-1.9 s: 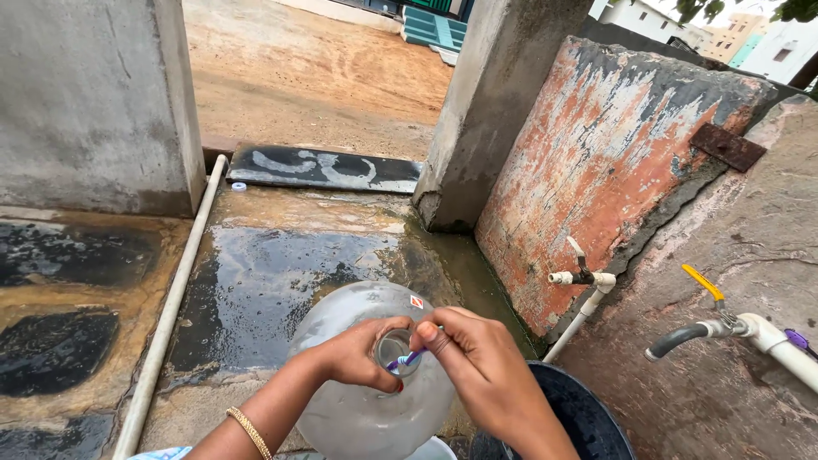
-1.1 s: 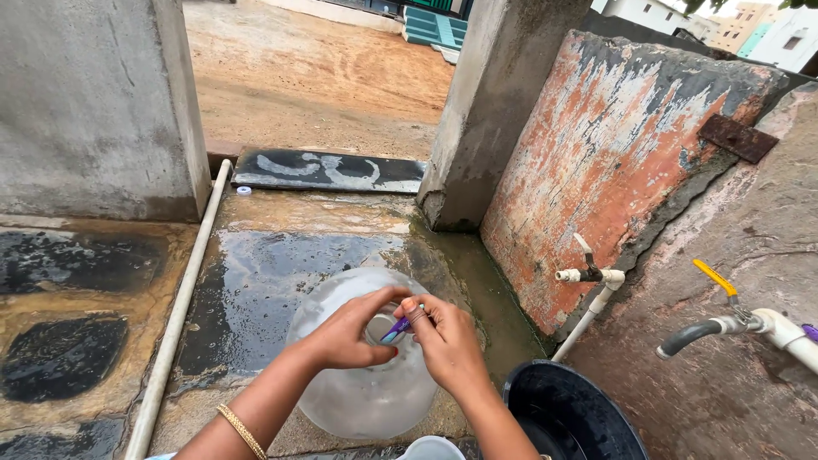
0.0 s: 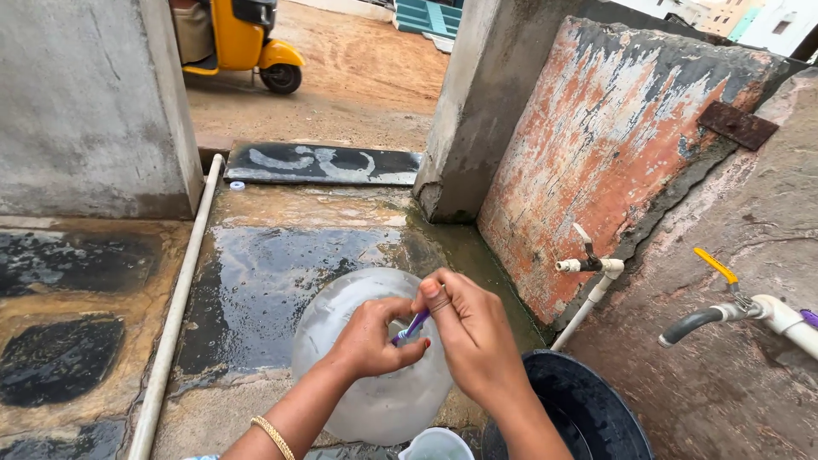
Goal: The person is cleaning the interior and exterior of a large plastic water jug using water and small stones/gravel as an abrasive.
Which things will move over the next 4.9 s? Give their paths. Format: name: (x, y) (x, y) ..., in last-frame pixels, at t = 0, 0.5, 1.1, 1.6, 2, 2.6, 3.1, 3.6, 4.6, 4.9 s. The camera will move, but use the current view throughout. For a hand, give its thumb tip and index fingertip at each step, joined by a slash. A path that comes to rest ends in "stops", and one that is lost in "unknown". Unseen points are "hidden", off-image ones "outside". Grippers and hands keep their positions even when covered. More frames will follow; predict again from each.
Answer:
large clear plastic water jug: (374, 356) (372, 350) (367, 355) (372, 352) (371, 353) (365, 354) (377, 355) (368, 350) (387, 346) (382, 344)
purple toothbrush: (412, 327) (397, 325) (392, 323) (390, 334) (393, 329) (409, 325) (410, 330) (425, 321) (415, 340) (423, 334)
left hand: (422, 345)/(414, 323) (409, 325)/(395, 290) (412, 319)/(397, 312) (411, 319)/(406, 314) (406, 325)/(392, 298) (433, 347)/(429, 285) (433, 343)/(427, 314) (425, 338)/(420, 315) (427, 359)/(429, 305) (436, 360)/(439, 303)
right hand: (420, 286)/(419, 310) (398, 299)/(401, 312) (402, 293)/(401, 307) (389, 294)/(397, 308) (391, 294)/(395, 312) (417, 301)/(409, 312) (415, 305)/(416, 312) (443, 290)/(435, 305) (421, 306)/(422, 318) (430, 299)/(428, 310)

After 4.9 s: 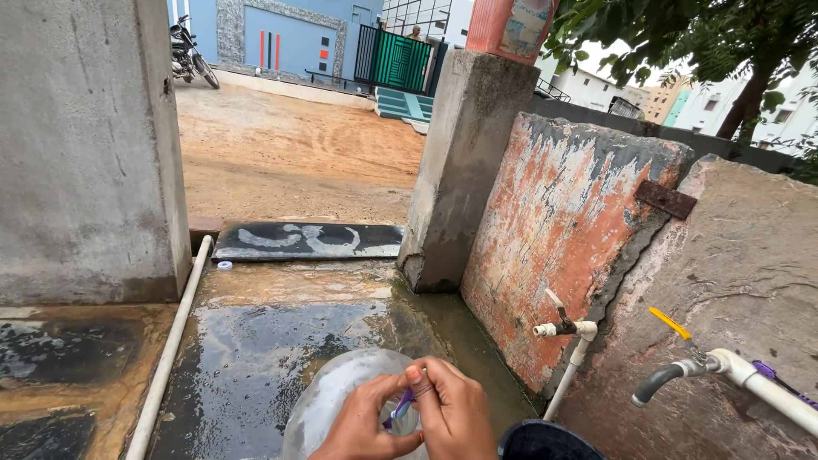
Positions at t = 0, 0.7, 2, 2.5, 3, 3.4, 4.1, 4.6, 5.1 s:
large clear plastic water jug: (364, 419) (362, 407) (365, 421) (363, 422) (361, 417) (362, 419) (357, 420) (353, 423) (347, 424)
left hand: (417, 432)/(418, 374) (412, 422)/(405, 394) (407, 438)/(411, 386) (417, 433)/(415, 391) (413, 418)/(402, 397) (411, 423)/(396, 380) (416, 424)/(406, 398) (411, 414)/(397, 394) (404, 417)/(395, 387)

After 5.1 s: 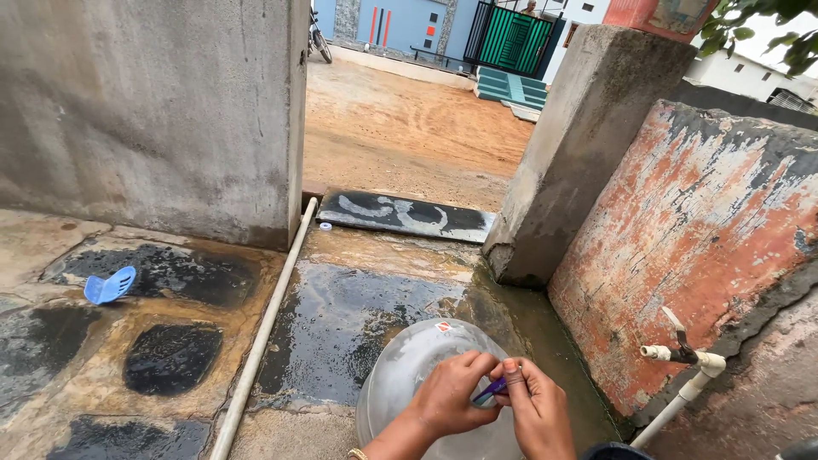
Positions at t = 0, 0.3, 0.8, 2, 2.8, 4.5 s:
large clear plastic water jug: (438, 396) (432, 401) (440, 394) (443, 362) stops
purple toothbrush: (491, 390) (489, 387) (489, 389) (505, 370) hidden hidden
left hand: (495, 405)/(490, 373) (506, 419)/(496, 374) (506, 396)/(508, 377) (494, 371)/(498, 369) (485, 374)/(489, 367) (491, 374)/(502, 378)
right hand: (508, 362)/(497, 376) (503, 361)/(492, 375) (496, 364)/(494, 374) (485, 355)/(490, 320) (486, 367)/(488, 364) unknown

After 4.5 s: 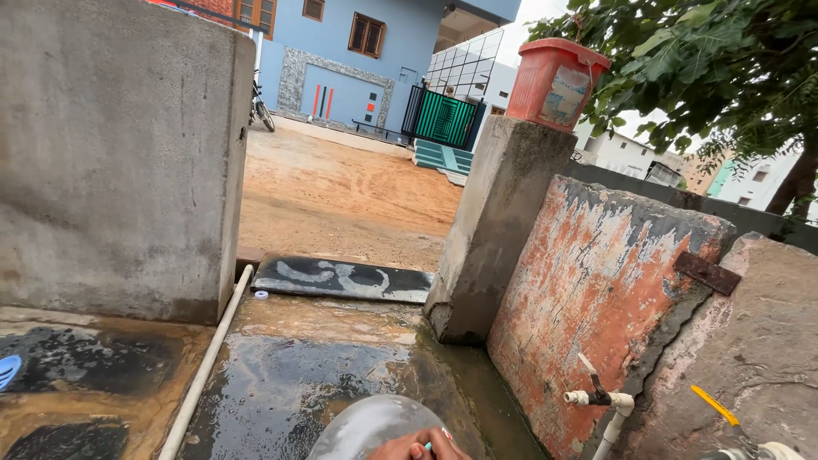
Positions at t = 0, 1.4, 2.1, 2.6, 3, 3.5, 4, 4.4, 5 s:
large clear plastic water jug: (380, 433) (380, 444) (386, 446) (390, 453) (386, 458) outside outside outside (397, 459)
left hand: (423, 437)/(436, 441) outside/(430, 429) outside/(430, 420) outside/(442, 443) outside/(435, 442) outside/(434, 443) outside/(430, 447) outside/(428, 446) outside/(423, 432)

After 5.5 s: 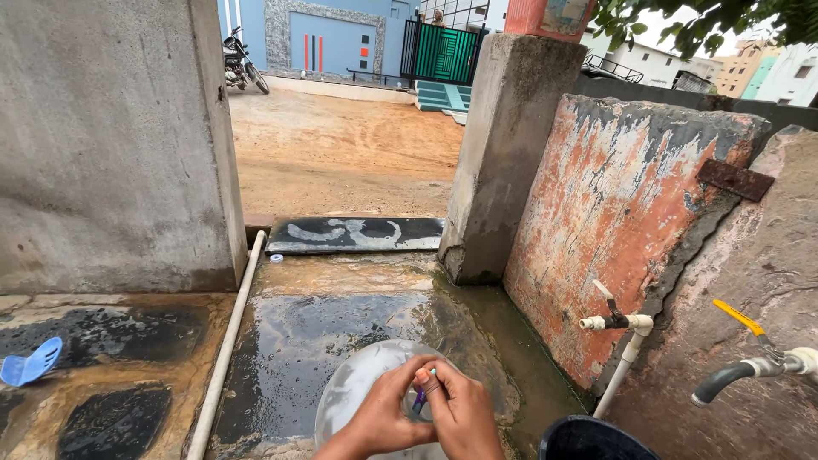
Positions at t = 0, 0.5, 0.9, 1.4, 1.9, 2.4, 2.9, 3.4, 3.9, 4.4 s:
left hand: (443, 427)/(441, 367) (452, 419)/(447, 376) (442, 411)/(430, 388) (450, 424)/(431, 397) (448, 416)/(425, 392) (449, 423)/(430, 391) (449, 429)/(437, 403) (447, 404)/(438, 380) (436, 426)/(436, 370) (451, 430)/(444, 392)
right hand: (426, 371)/(426, 382) (448, 357)/(436, 379) (428, 365)/(424, 386) (431, 366)/(430, 395) (433, 366)/(430, 392) (440, 371)/(427, 392) (438, 373)/(431, 400) (431, 366)/(426, 392) (449, 364)/(433, 381) (453, 361)/(440, 386)

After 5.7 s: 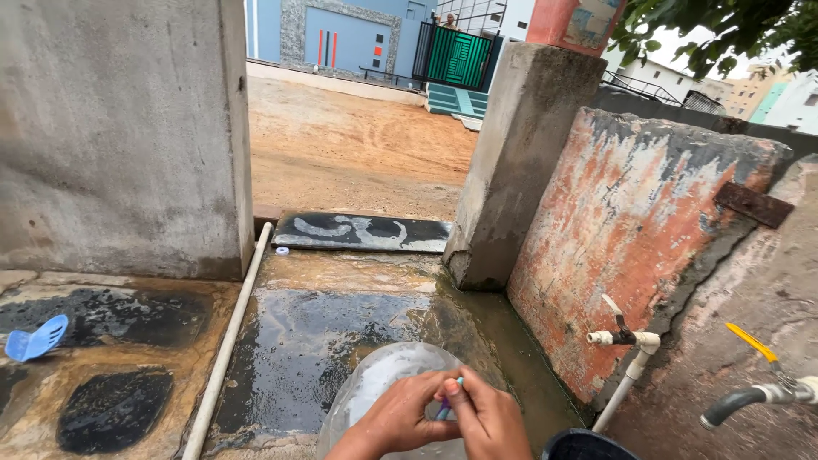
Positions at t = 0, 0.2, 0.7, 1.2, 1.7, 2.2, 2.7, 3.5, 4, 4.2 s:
large clear plastic water jug: (399, 411) (395, 411) (394, 411) (404, 418) (413, 422) (408, 420) (405, 420) (409, 420) (411, 413) (396, 414)
purple toothbrush: (446, 404) (465, 395) (451, 391) (454, 387) (476, 381) (447, 399) (458, 398) (440, 404) (442, 398) (437, 404)
left hand: (466, 427)/(460, 385) (465, 434)/(458, 386) (457, 419)/(446, 368) (472, 426)/(459, 386) (473, 428)/(459, 387) (461, 417)/(445, 391) (464, 428)/(453, 391) (461, 430)/(451, 397) (451, 424)/(444, 380) (444, 439)/(454, 383)
right hand: (453, 377)/(449, 384) (478, 363)/(469, 376) (463, 370)/(454, 381) (469, 364)/(454, 376) (496, 352)/(474, 367) (452, 369)/(448, 382) (470, 364)/(460, 378) (442, 380)/(444, 394) stops

